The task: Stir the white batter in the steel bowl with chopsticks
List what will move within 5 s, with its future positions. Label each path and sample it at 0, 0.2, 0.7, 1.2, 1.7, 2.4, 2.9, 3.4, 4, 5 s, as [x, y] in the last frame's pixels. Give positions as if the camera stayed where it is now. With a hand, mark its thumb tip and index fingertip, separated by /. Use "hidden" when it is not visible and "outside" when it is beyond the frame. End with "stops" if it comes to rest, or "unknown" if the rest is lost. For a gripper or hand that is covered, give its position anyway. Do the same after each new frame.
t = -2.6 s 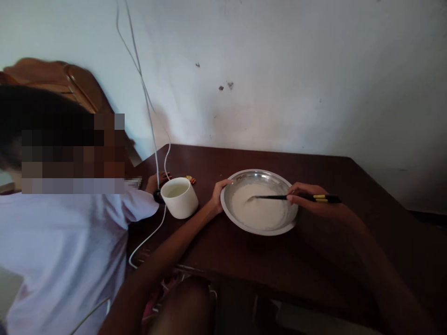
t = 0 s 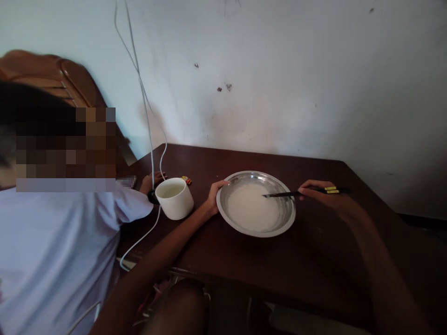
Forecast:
black chopsticks with gold bands: [305, 193] [300, 204] [311, 201] [310, 199] [305, 193] [305, 207] [315, 201] [310, 200] [294, 205] [298, 203]
right hand: [296, 188]/[299, 196] [291, 201]/[295, 207] [300, 198]/[303, 204] [298, 195]/[302, 201] [295, 191]/[297, 196] [295, 204]/[298, 208] [300, 198]/[304, 204] [295, 198]/[297, 202] [288, 202]/[291, 208] [289, 197]/[293, 205]

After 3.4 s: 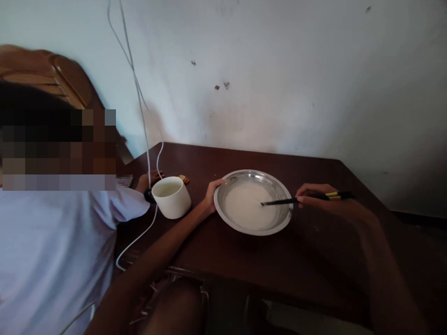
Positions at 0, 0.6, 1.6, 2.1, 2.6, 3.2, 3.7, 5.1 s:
black chopsticks with gold bands: [306, 199] [290, 203] [294, 202] [290, 202] [289, 205] [278, 203] stops
right hand: [291, 197]/[293, 201] [284, 201]/[287, 207] [285, 196]/[289, 204] [283, 197]/[287, 204] [283, 200]/[284, 204] [275, 199]/[274, 201] stops

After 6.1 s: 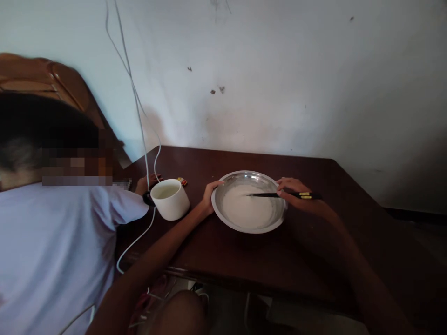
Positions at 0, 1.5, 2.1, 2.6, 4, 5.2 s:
black chopsticks with gold bands: [284, 195] [290, 193] [299, 201] [296, 201] [293, 195] [287, 207]
right hand: [278, 193]/[277, 195] [281, 193]/[280, 194] [287, 199]/[286, 200] [285, 200]/[283, 200] [283, 195]/[282, 196] [280, 205]/[278, 206]

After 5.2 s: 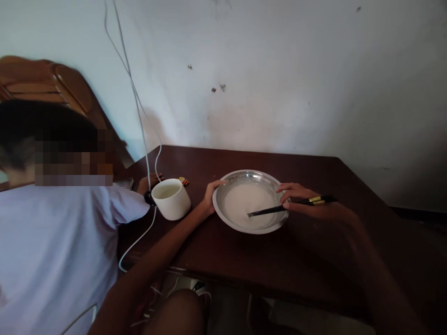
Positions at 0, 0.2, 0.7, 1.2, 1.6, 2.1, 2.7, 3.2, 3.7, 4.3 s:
black chopsticks with gold bands: [291, 207] [284, 196] [283, 198] [289, 200] [278, 204] [283, 208] [283, 207] [290, 206] [298, 203] [302, 198]
right hand: [283, 205]/[281, 206] [279, 196]/[276, 195] [277, 199]/[274, 197] [278, 199]/[271, 204] [270, 199]/[267, 208] [275, 206]/[276, 214] [274, 205]/[273, 208] [278, 203]/[282, 209] [286, 200]/[291, 208] [289, 194]/[293, 203]

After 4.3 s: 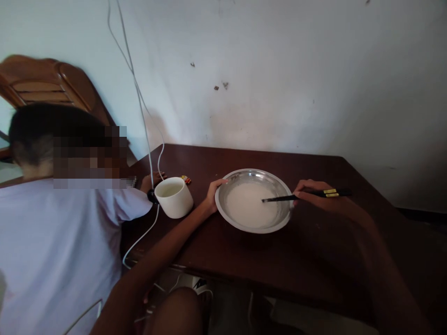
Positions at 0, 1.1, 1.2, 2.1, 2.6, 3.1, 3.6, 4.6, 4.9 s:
black chopsticks with gold bands: [305, 196] [306, 196] [289, 204] [297, 201] [293, 201] [302, 200] [303, 199] [301, 196] [283, 200]
right hand: [292, 193]/[296, 202] [289, 193]/[292, 201] [281, 198]/[283, 206] [283, 195]/[284, 198] [283, 197]/[287, 201] [288, 195]/[292, 200] [290, 197]/[292, 200] [289, 193]/[288, 196] [276, 198]/[274, 199]

